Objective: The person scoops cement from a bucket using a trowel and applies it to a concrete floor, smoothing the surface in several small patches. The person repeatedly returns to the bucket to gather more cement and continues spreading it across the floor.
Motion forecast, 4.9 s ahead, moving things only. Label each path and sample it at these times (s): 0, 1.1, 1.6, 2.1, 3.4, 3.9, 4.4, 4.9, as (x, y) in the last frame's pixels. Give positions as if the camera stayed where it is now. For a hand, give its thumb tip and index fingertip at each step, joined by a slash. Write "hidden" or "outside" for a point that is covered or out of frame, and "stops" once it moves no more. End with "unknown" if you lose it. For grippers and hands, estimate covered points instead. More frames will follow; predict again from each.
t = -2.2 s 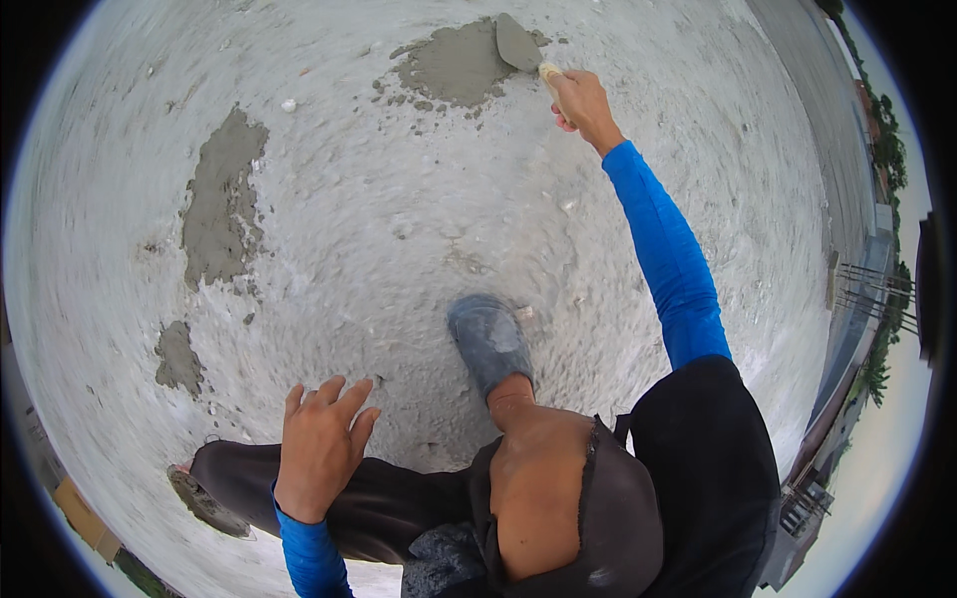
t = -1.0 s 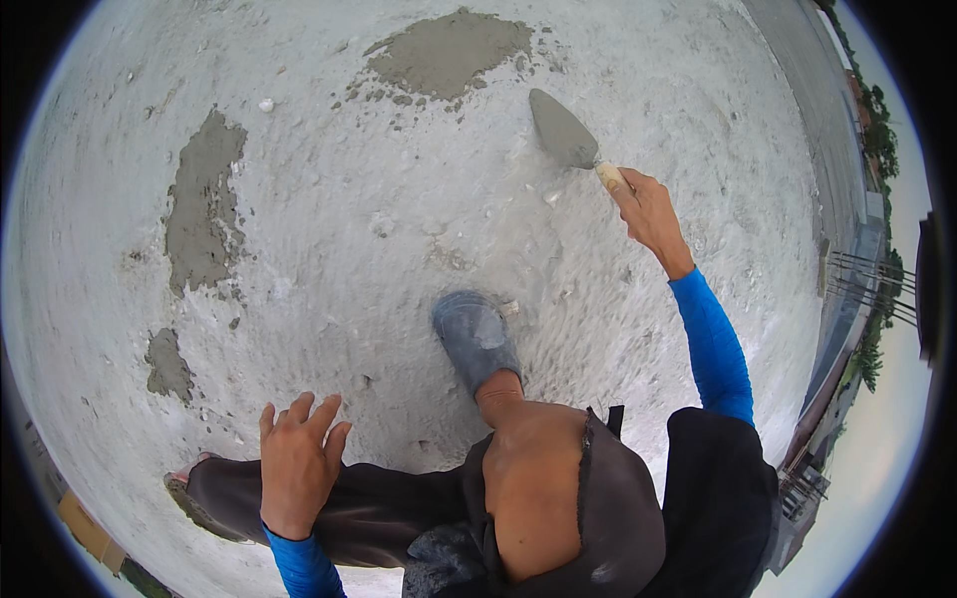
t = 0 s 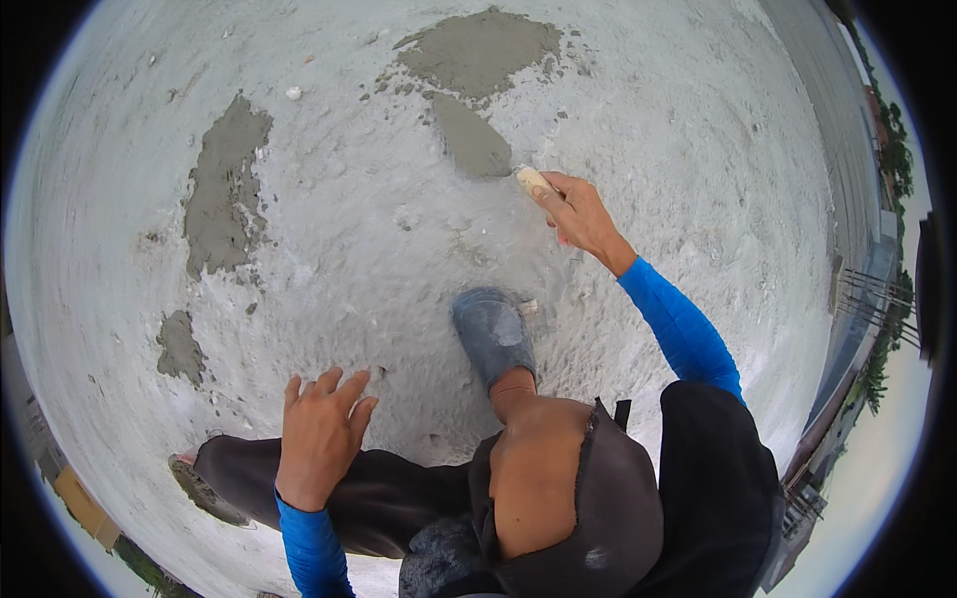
pointed trowel with wooden handle: (487, 154) (593, 51) (463, 102) (214, 254) hidden (134, 510) (199, 473) (177, 467)
reddish cement bucket with wire handle: (202, 490) (202, 490) (202, 490) (202, 490) (202, 490) (202, 490) (259, 456) (217, 486)
left hand: (370, 398)/(362, 372) (382, 406)/(375, 384) (373, 442)/(358, 419) (348, 473)/(348, 475) unknown
right hand: (540, 180)/(534, 176) (611, 76)/(616, 96) (493, 148)/(492, 144) (241, 253)/(264, 228) unknown

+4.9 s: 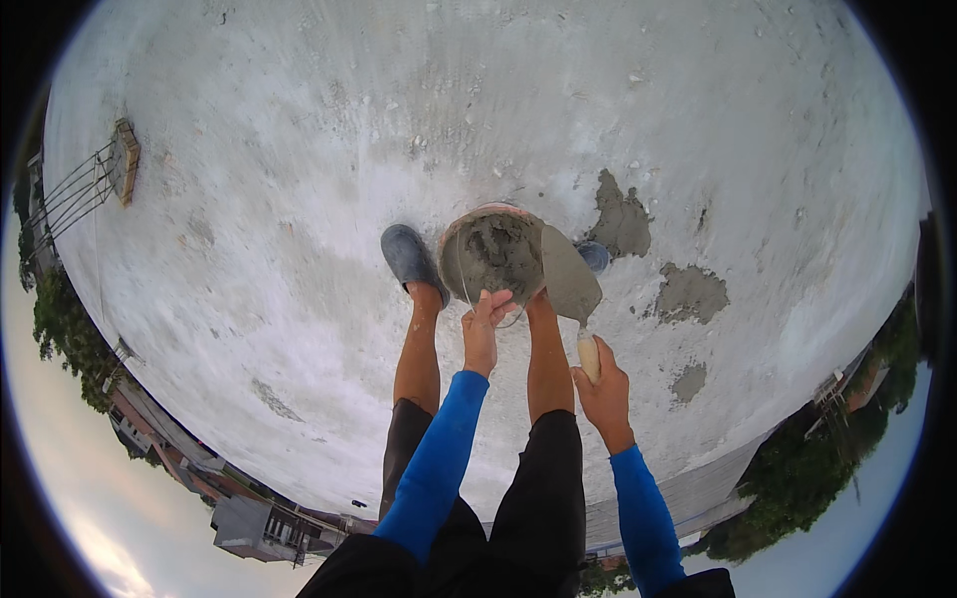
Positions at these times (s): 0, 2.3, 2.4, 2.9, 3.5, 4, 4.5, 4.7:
pointed trowel with wooden handle: (576, 296) (867, 91) hidden hidden hidden hidden hidden hidden

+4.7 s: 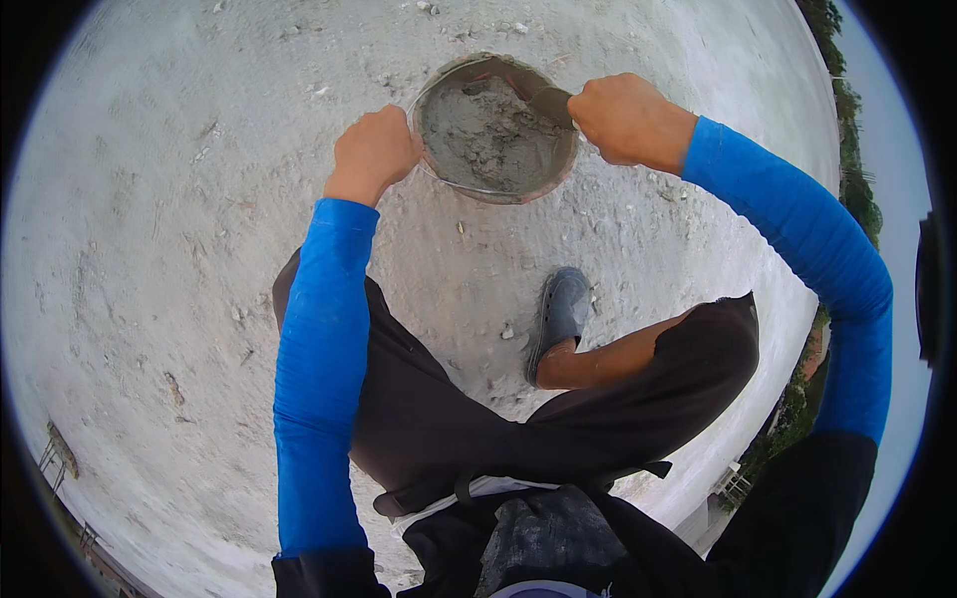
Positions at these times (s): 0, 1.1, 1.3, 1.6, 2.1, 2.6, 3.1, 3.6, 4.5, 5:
pointed trowel with wooden handle: (555, 105) (524, 160) (538, 171) (611, 182) (700, 211) (683, 224) (598, 201) (663, 181) (663, 209) (623, 189)
left hand: (412, 136)/(394, 134) (377, 136)/(371, 128) (370, 110)/(365, 94) (460, 118)/(475, 86) (530, 225)/(548, 207) (533, 212)/(546, 196) (545, 222)/(558, 206) (536, 223)/(550, 207) (535, 223)/(548, 206) (531, 231)/(547, 214)
right hand: (607, 137)/(605, 129) (541, 198)/(529, 184) (556, 215)/(541, 193) (628, 246)/(619, 222) (675, 249)/(695, 237) (678, 245)/(676, 244) (623, 235)/(605, 237) (670, 201)/(654, 204) (664, 233)/(651, 236) (646, 220)/(629, 224)

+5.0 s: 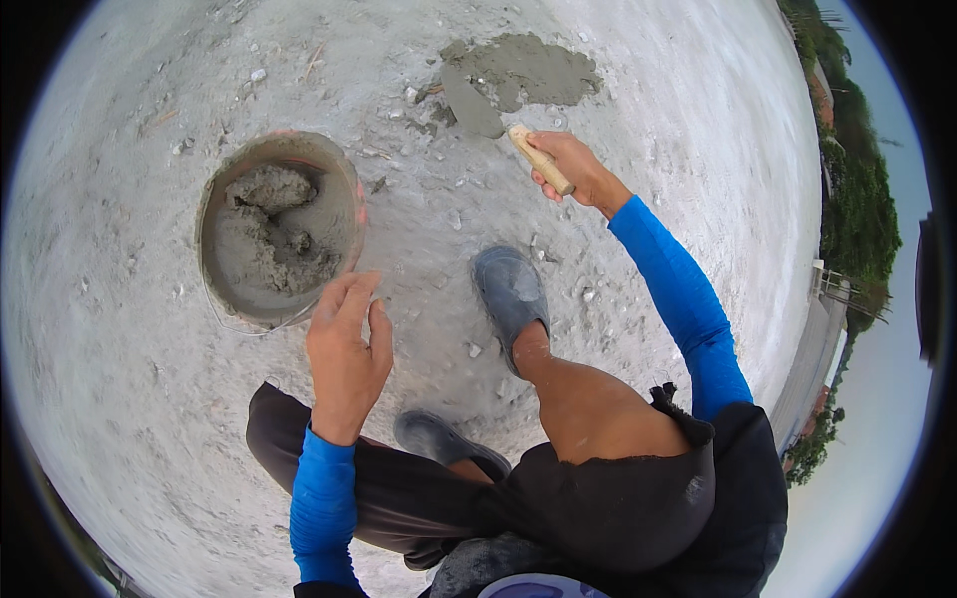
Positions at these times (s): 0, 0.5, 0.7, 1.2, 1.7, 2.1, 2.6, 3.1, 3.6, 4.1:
pointed trowel with wooden handle: (484, 120) (469, 140) (505, 103) (500, 83) (505, 153) (487, 109) (478, 132) (548, 118) (523, 123) (308, 142)
left hand: (372, 306)/(374, 275) (363, 318)/(364, 286) (361, 324)/(360, 291) (372, 329)/(371, 294) (364, 341)/(360, 301) (390, 331)/(395, 296) (368, 330)/(369, 297) (366, 338)/(365, 300) (374, 340)/(372, 303) (395, 364)/(385, 360)
right hand: (534, 132)/(523, 148) (527, 143)/(522, 161) (543, 133)/(533, 139) (544, 99)/(541, 108) (550, 176)/(541, 185) (530, 127)/(528, 144) (525, 152)/(520, 162) (573, 159)/(575, 155) (561, 161)/(556, 159) (415, 157)/(380, 125)

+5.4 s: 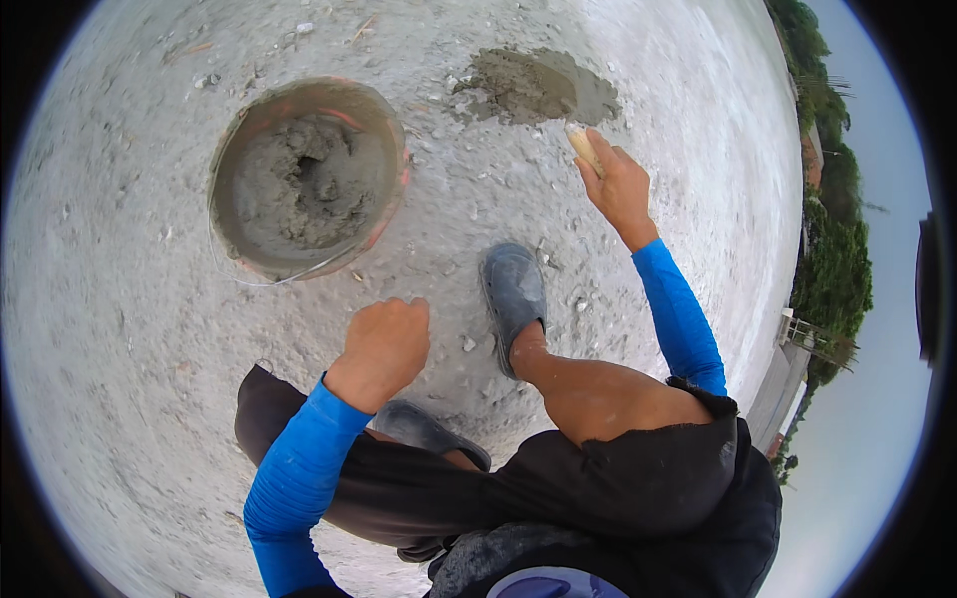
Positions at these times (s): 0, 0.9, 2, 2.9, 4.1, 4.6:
pointed trowel with wooden handle: (556, 102) (541, 122) (476, 118) (562, 128) (578, 123) (578, 101)
left hand: (423, 335)/(409, 323) (414, 329)/(404, 315) (412, 331)/(404, 312) (398, 333)/(390, 318) (395, 342)/(388, 322) (399, 342)/(392, 323)
right hand: (579, 156)/(590, 126) (571, 160)/(569, 148) (519, 143)/(501, 154) (589, 155)/(578, 162) (596, 153)/(586, 154) (599, 120)/(587, 135)

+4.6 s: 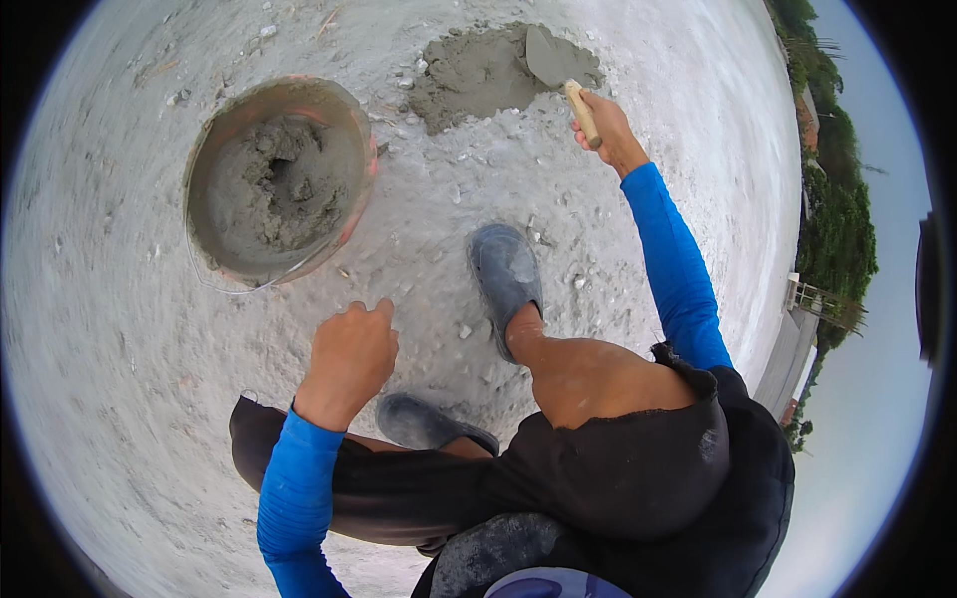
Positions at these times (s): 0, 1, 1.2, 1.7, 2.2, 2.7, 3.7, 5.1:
pointed trowel with wooden handle: (556, 72) (580, 96) (628, 131) (597, 126) (538, 129) (457, 141) (468, 120) (474, 168)
left hand: (389, 336)/(380, 318) (384, 337)/(375, 318) (375, 343)/(365, 324) (380, 348)/(370, 331) (390, 350)/(380, 333) (391, 351)/(380, 337) (382, 354)/(371, 338) (382, 347)/(370, 334)
right hand: (580, 90)/(570, 105) (610, 122)/(602, 125) (641, 151)/(629, 156) (632, 156)/(617, 164) (572, 166)/(554, 173) (508, 170)/(495, 182) (527, 135)/(514, 148) (531, 202)/(518, 197)

